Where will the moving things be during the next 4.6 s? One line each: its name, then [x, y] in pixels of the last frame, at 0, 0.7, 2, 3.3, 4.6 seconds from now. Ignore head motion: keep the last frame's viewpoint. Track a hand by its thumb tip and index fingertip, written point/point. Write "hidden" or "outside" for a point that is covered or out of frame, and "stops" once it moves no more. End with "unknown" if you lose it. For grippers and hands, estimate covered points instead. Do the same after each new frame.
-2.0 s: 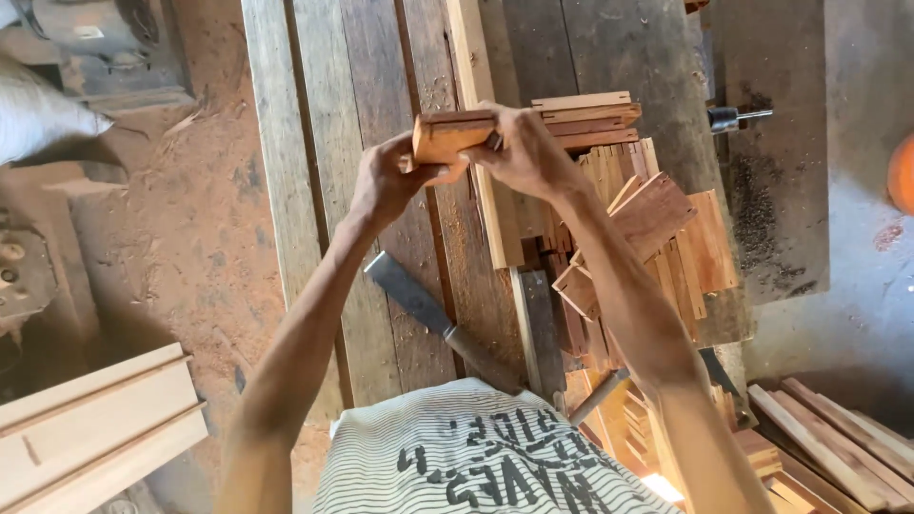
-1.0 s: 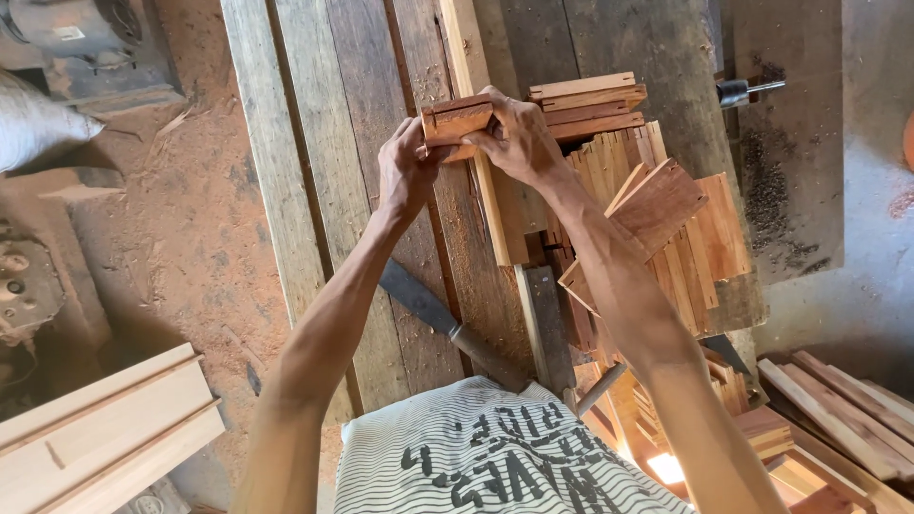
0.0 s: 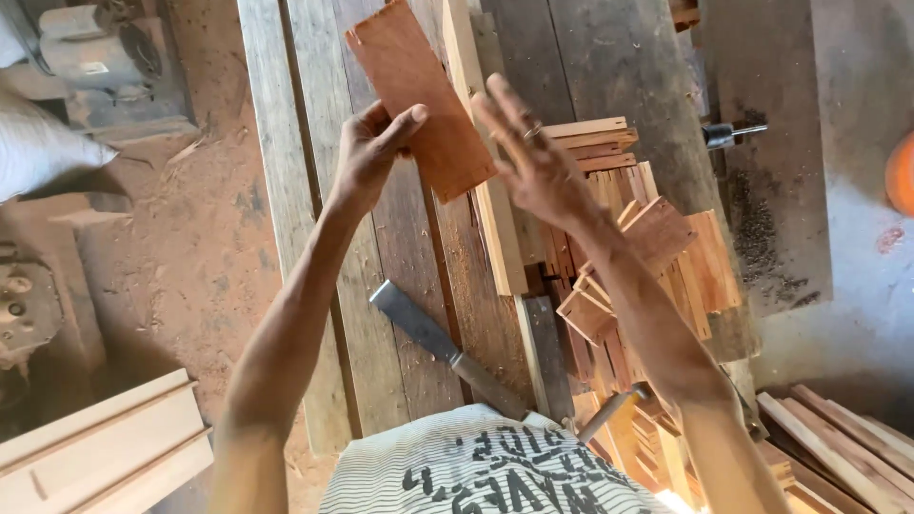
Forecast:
reddish-brown slotted wooden board: [420, 100] [466, 173] [460, 130] [695, 499] outside
left hand: [420, 120]/[419, 105] [459, 202]/[449, 177] [451, 147]/[440, 132] outside outside
right hand: [496, 144]/[496, 91] [468, 185]/[477, 161] [464, 137]/[478, 105] outside/[735, 513] outside

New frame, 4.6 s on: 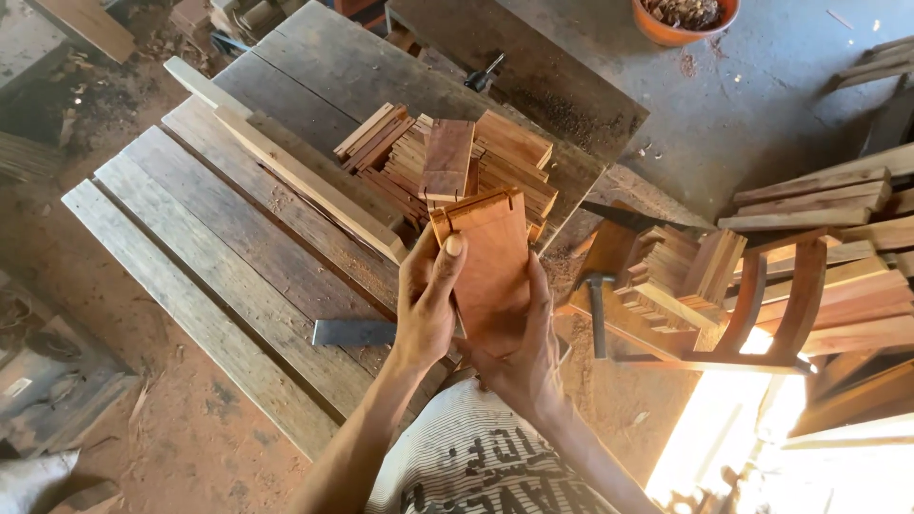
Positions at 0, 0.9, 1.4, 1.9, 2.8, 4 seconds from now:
reddish-brown slotted wooden board: [488, 271] [482, 290] [493, 293] [482, 318] [580, 478] [567, 447]
left hand: [464, 243]/[476, 227] [454, 220]/[472, 212] [435, 233]/[457, 209] [431, 255]/[451, 256] [499, 305]/[493, 291] [527, 321]/[528, 309]
right hand: [456, 341]/[544, 259] [483, 335]/[488, 314] [490, 340]/[488, 319] [489, 388]/[489, 347] [564, 473]/[562, 489] [523, 472]/[558, 498]

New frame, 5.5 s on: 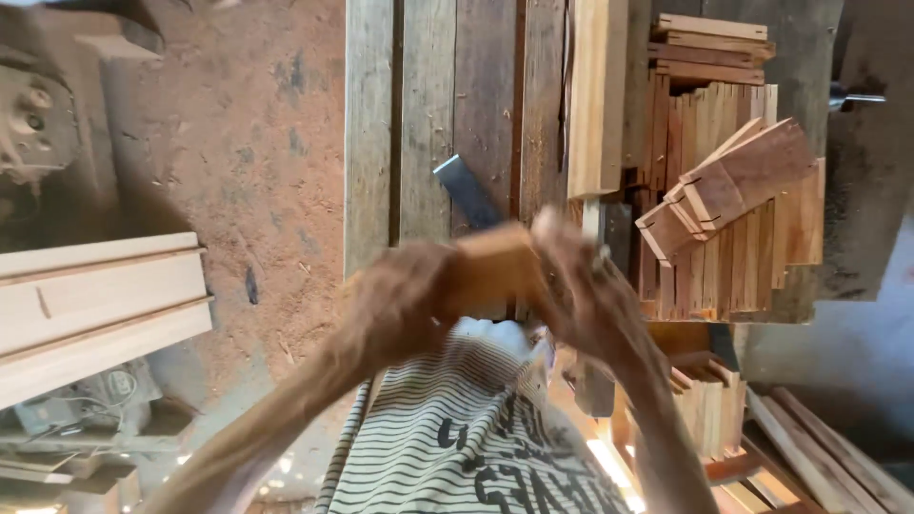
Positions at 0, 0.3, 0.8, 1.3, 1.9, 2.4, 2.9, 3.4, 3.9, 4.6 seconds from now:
wide chisel with wooden handle: [483, 211] [501, 236] [483, 216] [475, 192] [467, 181] [467, 142] [549, 198] [513, 218] [482, 189] [475, 171]
bundle of slotted wooden boards: [488, 271] [402, 171] [411, 152] [409, 135] [401, 134] [405, 139] [383, 58] [417, 167] [414, 140] [412, 132]
left hand: [457, 306]/[471, 258] [419, 215]/[377, 185] [429, 195]/[385, 152] [428, 181]/[386, 139] [420, 178]/[379, 131] [424, 182]/[385, 139] [414, 124]/[357, 54] [427, 236]/[381, 211] [435, 193]/[390, 157] [433, 182]/[388, 149]
right hand: [518, 312]/[527, 252] [490, 250]/[504, 199] [475, 234]/[478, 190] [466, 205]/[464, 164] [454, 186]/[451, 147] [454, 152]/[455, 109] [519, 209]/[542, 169] [494, 223]/[505, 183] [467, 192]/[471, 152] [461, 171]/[463, 133]

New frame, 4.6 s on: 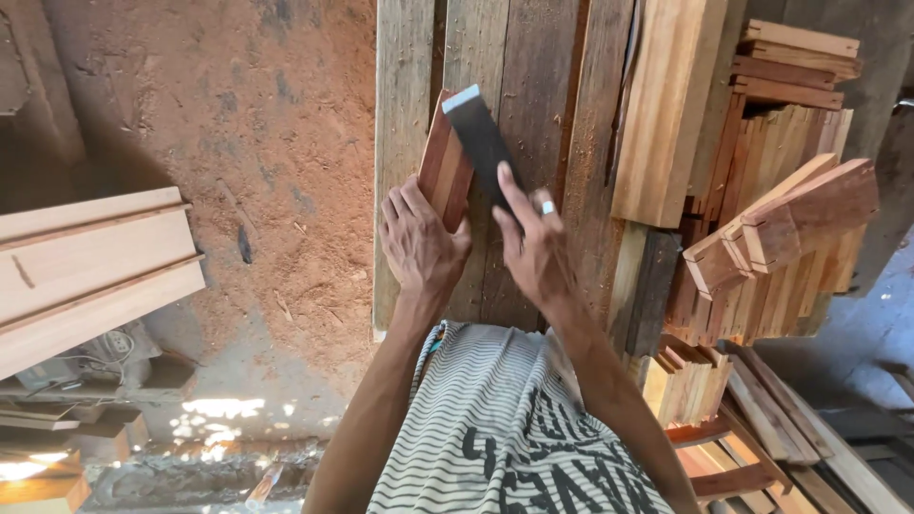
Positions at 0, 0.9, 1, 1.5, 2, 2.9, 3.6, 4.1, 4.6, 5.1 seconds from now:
wide chisel with wooden handle: [503, 186] [531, 261] [523, 269] [550, 280] stops
bundle of slotted wooden boards: [446, 168] [429, 222] [409, 240] [500, 293] stops
orange-brown slotted wooden board: hidden hidden [396, 196] [353, 107] [689, 88] [696, 57] [701, 22] [708, 1] outside outside
left hand: [463, 217]/[412, 180] [447, 251]/[388, 218] [399, 224]/[369, 204] [381, 179]/[337, 133] [663, 115]/[673, 77] [694, 76]/[702, 38] [696, 35]/[696, 11] [696, 18]/outside outside outside
right hand: [500, 215]/[507, 171] [540, 296]/[571, 264] [532, 310]/[568, 270] [582, 329]/[615, 288] [689, 94]/[716, 71] [692, 67]/[718, 32] [694, 41]/outside [704, 21]/outside outside [740, 78]/[850, 2]

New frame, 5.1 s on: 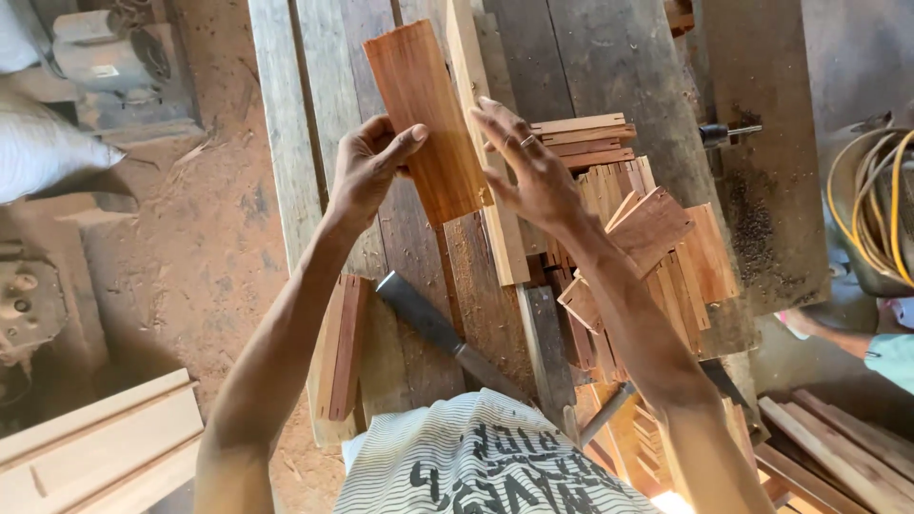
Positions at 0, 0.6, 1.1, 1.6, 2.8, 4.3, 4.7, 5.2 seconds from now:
orange-brown slotted wooden board: [428, 121] [463, 158] [474, 157] [471, 153] [460, 92] [470, 155] [468, 144] [463, 122]
left hand: [418, 129]/[418, 129] [457, 178]/[449, 152] [471, 174]/[459, 149] [473, 166]/[460, 145] [462, 117]/[446, 94] [466, 173]/[457, 147] [464, 161]/[455, 143] [456, 135]/[448, 122]
right hand: [478, 164]/[478, 115] [481, 167]/[482, 145] [483, 165]/[492, 130] [480, 164]/[492, 128] [468, 102]/[477, 73] [478, 160]/[487, 136] [474, 153]/[503, 99] [469, 129]/[495, 73]

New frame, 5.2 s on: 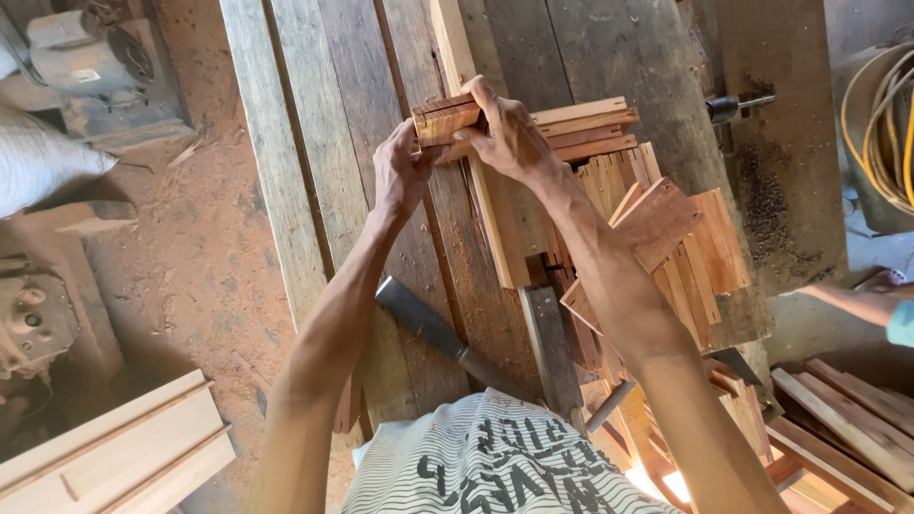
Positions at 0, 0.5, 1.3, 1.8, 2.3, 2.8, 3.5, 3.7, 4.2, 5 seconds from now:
bundle of slotted wooden boards: [348, 400] [348, 400] [396, 332] [399, 307] [323, 299] stops
orange-brown slotted wooden board: [447, 124] [430, 146] outside [526, 492] hidden hidden hidden hidden hidden hidden
light tan slotted wooden board: hidden hidden hidden hidden [319, 324] [270, 300] [428, 175] [434, 172] [436, 168] [428, 144]
left hand: [440, 139]/[431, 127] [458, 184]/[442, 164] [413, 331]/[377, 287] [411, 313]/[381, 288] [296, 341]/[299, 330] [263, 327]/[257, 299] [426, 201]/[416, 172] [431, 195]/[422, 168] [432, 186]/[421, 164] [425, 159]/[410, 142]
right hand: [455, 130]/[478, 72] [483, 190]/[541, 136] [572, 498]/outside [505, 500]/[531, 510] [635, 476]/[655, 483] [539, 384]/[574, 342] [444, 185]/[442, 159] [448, 182]/[450, 158] [447, 177]/[457, 141] [438, 153]/[454, 134]

